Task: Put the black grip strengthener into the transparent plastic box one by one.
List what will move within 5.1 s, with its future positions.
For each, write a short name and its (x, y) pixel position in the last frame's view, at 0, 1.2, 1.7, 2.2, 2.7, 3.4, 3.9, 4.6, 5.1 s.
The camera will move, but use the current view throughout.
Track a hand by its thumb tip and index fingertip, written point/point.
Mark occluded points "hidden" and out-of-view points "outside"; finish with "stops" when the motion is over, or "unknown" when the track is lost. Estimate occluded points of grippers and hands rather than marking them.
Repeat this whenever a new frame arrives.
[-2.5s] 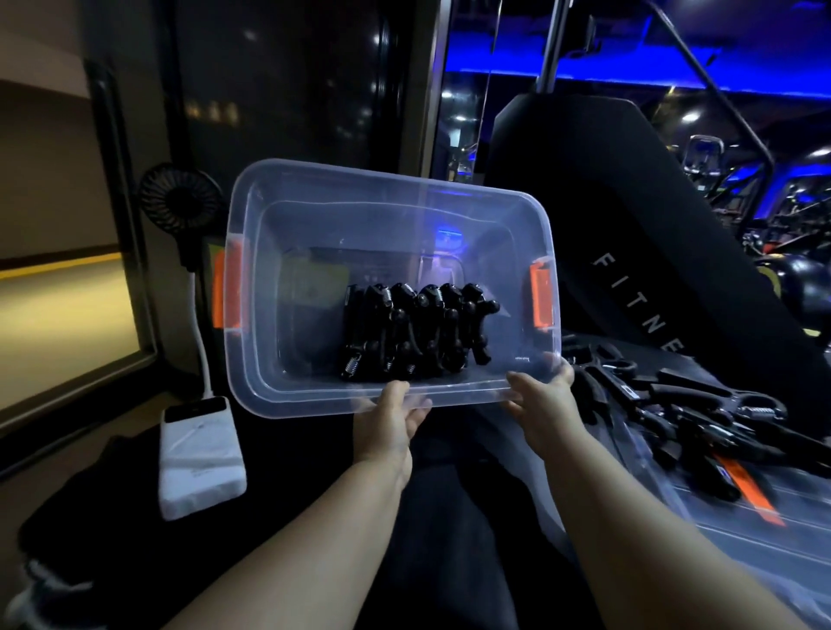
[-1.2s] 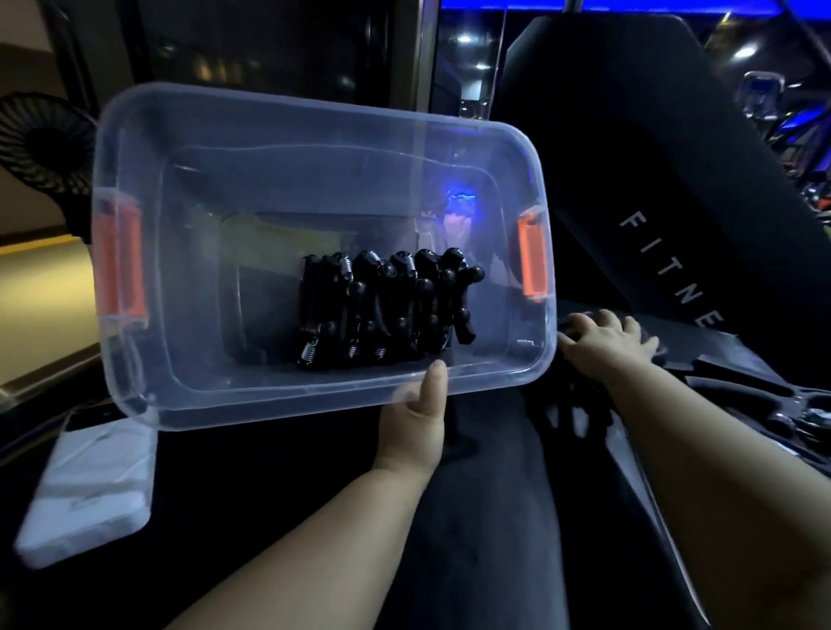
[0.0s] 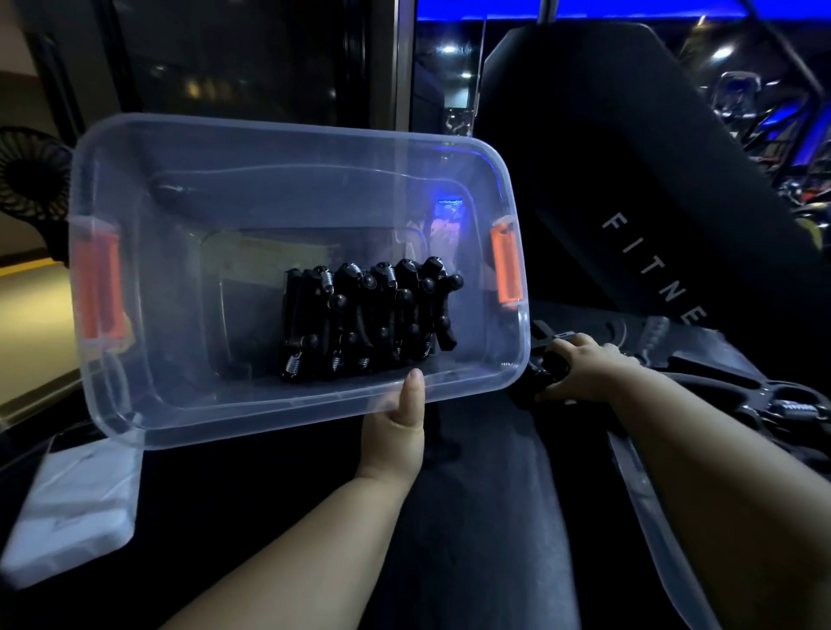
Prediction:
transparent plastic box with orange latches: (309, 275) (292, 278) (291, 277) (293, 277) (307, 282) (310, 282) (309, 282) (309, 284) (307, 297)
black grip strengthener: hidden (551, 359) (551, 359) (551, 359) (541, 339) (543, 341) (541, 346) (600, 326) (597, 394)
black grip strengthener: (552, 368) (533, 477) (537, 520) (525, 522) stops
black grip strengthener: hidden (606, 469) (655, 525) (657, 519) (657, 519) (657, 519) (657, 519) (657, 519) hidden
left hand: (417, 376)/(417, 403) (429, 371)/(409, 420) (418, 381)/(421, 402) (417, 372)/(419, 403) (415, 378)/(422, 406) (414, 381)/(421, 396) (415, 381)/(422, 398) (416, 372)/(422, 411) (417, 393)/(405, 406)
right hand: (532, 403)/(539, 354) (580, 561)/(543, 443) (594, 629)/(545, 488) (557, 360)/(557, 365) (524, 353)/(545, 332) (511, 367)/(531, 358) (517, 353)/(532, 349) (599, 285)/(596, 312) (649, 329)/(574, 356)

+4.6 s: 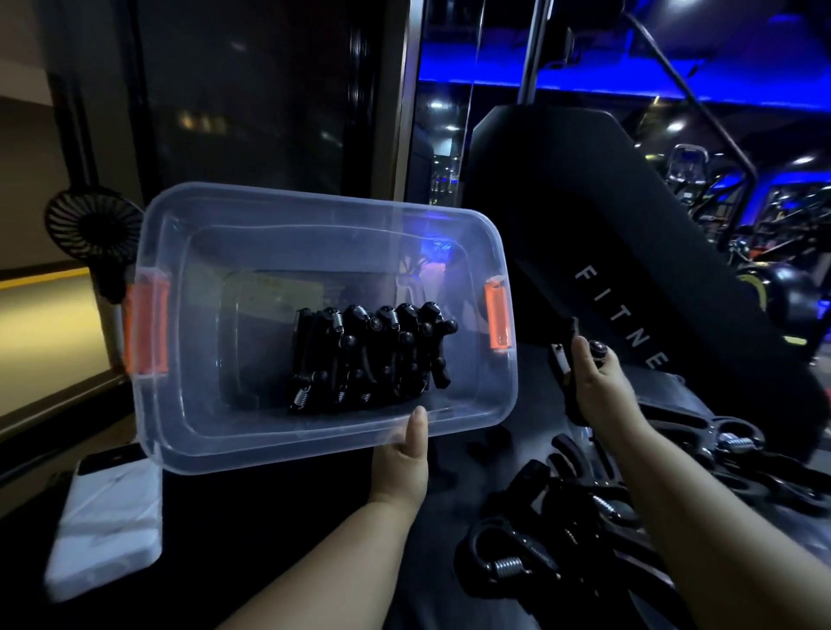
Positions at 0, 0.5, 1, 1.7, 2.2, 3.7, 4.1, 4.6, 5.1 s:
transparent plastic box with orange latches: (327, 325) (326, 337) (330, 324) (339, 334) stops
black grip strengthener: (575, 370) (573, 423) (505, 442) (468, 428) (467, 431) (444, 377) (416, 389) (400, 391) (389, 372)
left hand: (419, 406)/(422, 442) (420, 425)/(408, 437) (362, 423)/(361, 432) (325, 436)/(318, 454) (305, 442)/(296, 463) (302, 445)/(302, 463) stops
right hand: (574, 335)/(572, 357) (612, 376)/(555, 395) (528, 365)/(472, 392) (472, 437)/(466, 434) (451, 425)/(474, 442) (451, 317)/(431, 322) (416, 329)/(421, 322) (380, 407)/(413, 320) (404, 370)/(407, 351)

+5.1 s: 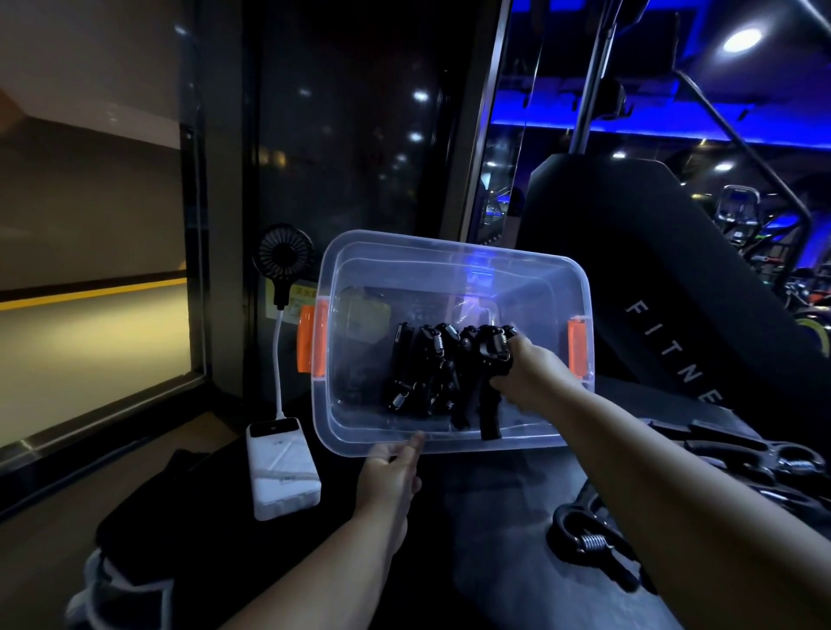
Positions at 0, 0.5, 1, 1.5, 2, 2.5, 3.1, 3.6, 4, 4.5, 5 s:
black grip strengthener: (493, 374) (418, 360) (385, 360) (391, 361) (391, 358) (397, 364) stops
black grip strengthener: (591, 533) (591, 533) (591, 533) (591, 533) (591, 533) (591, 533) (591, 533) (591, 533) (579, 516) (557, 534) (539, 552)
left hand: (419, 430)/(415, 443) (398, 425)/(401, 434) (374, 424)/(386, 432) (377, 428)/(387, 434) (378, 428)/(390, 434) (377, 427)/(388, 434) stops
right hand: (502, 374)/(503, 359) (429, 358)/(436, 315) (393, 355)/(398, 312) (394, 354)/(403, 332) (378, 374)/(395, 327) (387, 357)/(406, 317) (453, 413)/(470, 382) (567, 466)/(587, 438) (562, 511)/(587, 471) (543, 533)/(555, 482) (539, 570)/(540, 481)

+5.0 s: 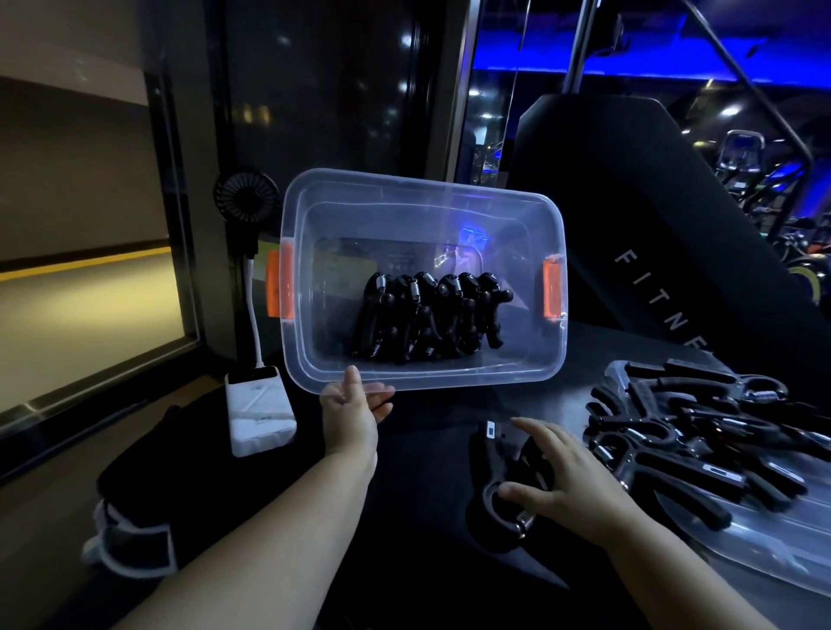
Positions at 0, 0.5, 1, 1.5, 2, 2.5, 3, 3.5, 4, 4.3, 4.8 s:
black grip strengthener: (506, 478) (513, 478) (499, 463) (480, 462) (445, 443) (407, 360) (371, 315) (349, 318) stops
right hand: (500, 490)/(509, 414) (500, 495)/(523, 409) (483, 491)/(503, 381) (483, 478)/(511, 366) (479, 466)/(478, 364) (438, 385)/(458, 290) (397, 332)/(414, 256) (364, 333)/(371, 272) (360, 326)/(355, 283) (345, 330)/(349, 287) (340, 346)/(345, 298)

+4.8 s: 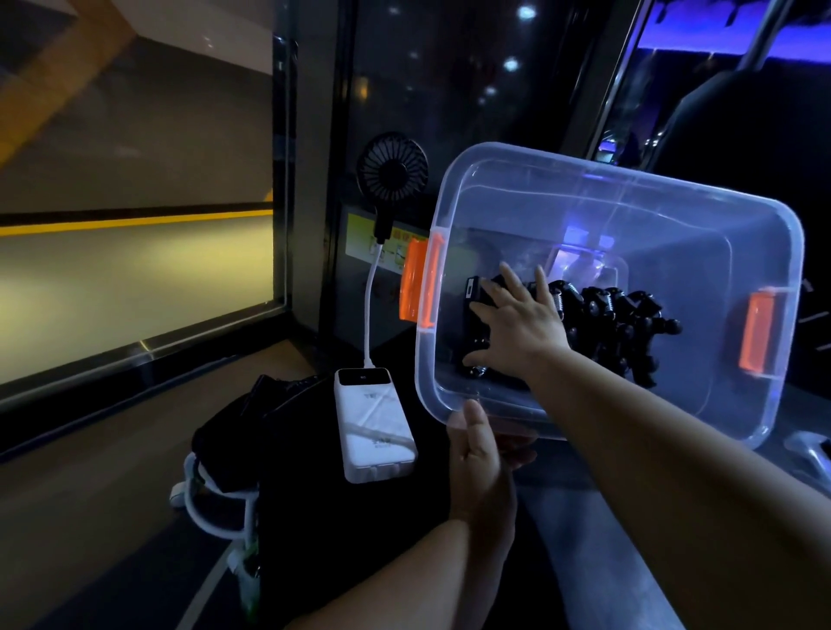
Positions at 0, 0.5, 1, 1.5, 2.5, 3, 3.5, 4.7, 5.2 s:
left hand: (471, 400)/(500, 404) (469, 403)/(506, 414) (466, 405)/(503, 415) (471, 400)/(506, 405) (500, 397)/(505, 412) stops
right hand: (459, 356)/(469, 299) (447, 354)/(457, 312) (445, 347)/(462, 311) (434, 334)/(447, 278) (727, 485)/(748, 463) (776, 541)/(823, 534) (791, 552)/(821, 542) (805, 536)/(820, 507) (747, 451)/(731, 401)

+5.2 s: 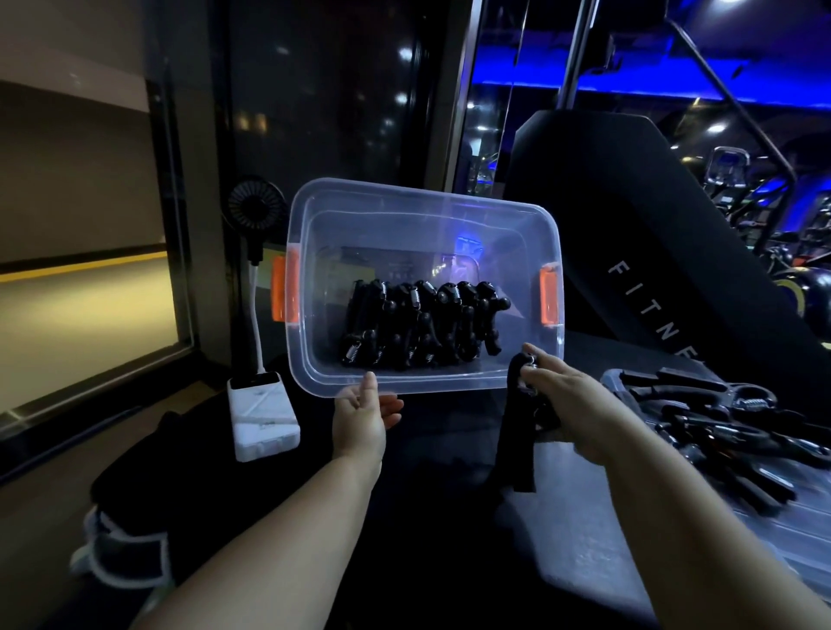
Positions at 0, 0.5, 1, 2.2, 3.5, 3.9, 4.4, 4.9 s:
black grip strengthener: (526, 416) (523, 412) (498, 397) (354, 315) (349, 317) stops
left hand: (364, 371)/(371, 389) (365, 372)/(373, 386) (365, 373)/(372, 384) (335, 381)/(356, 378) (340, 381)/(345, 388) (341, 383)/(343, 389) (337, 378)/(340, 386) (336, 375)/(341, 383)
right hand: (518, 372)/(514, 343) (518, 381)/(525, 334) (505, 403)/(493, 330) (351, 318)/(367, 271) (351, 315)/(363, 278) (350, 315)/(360, 278) (375, 302)/(393, 282) (544, 375)/(556, 361)

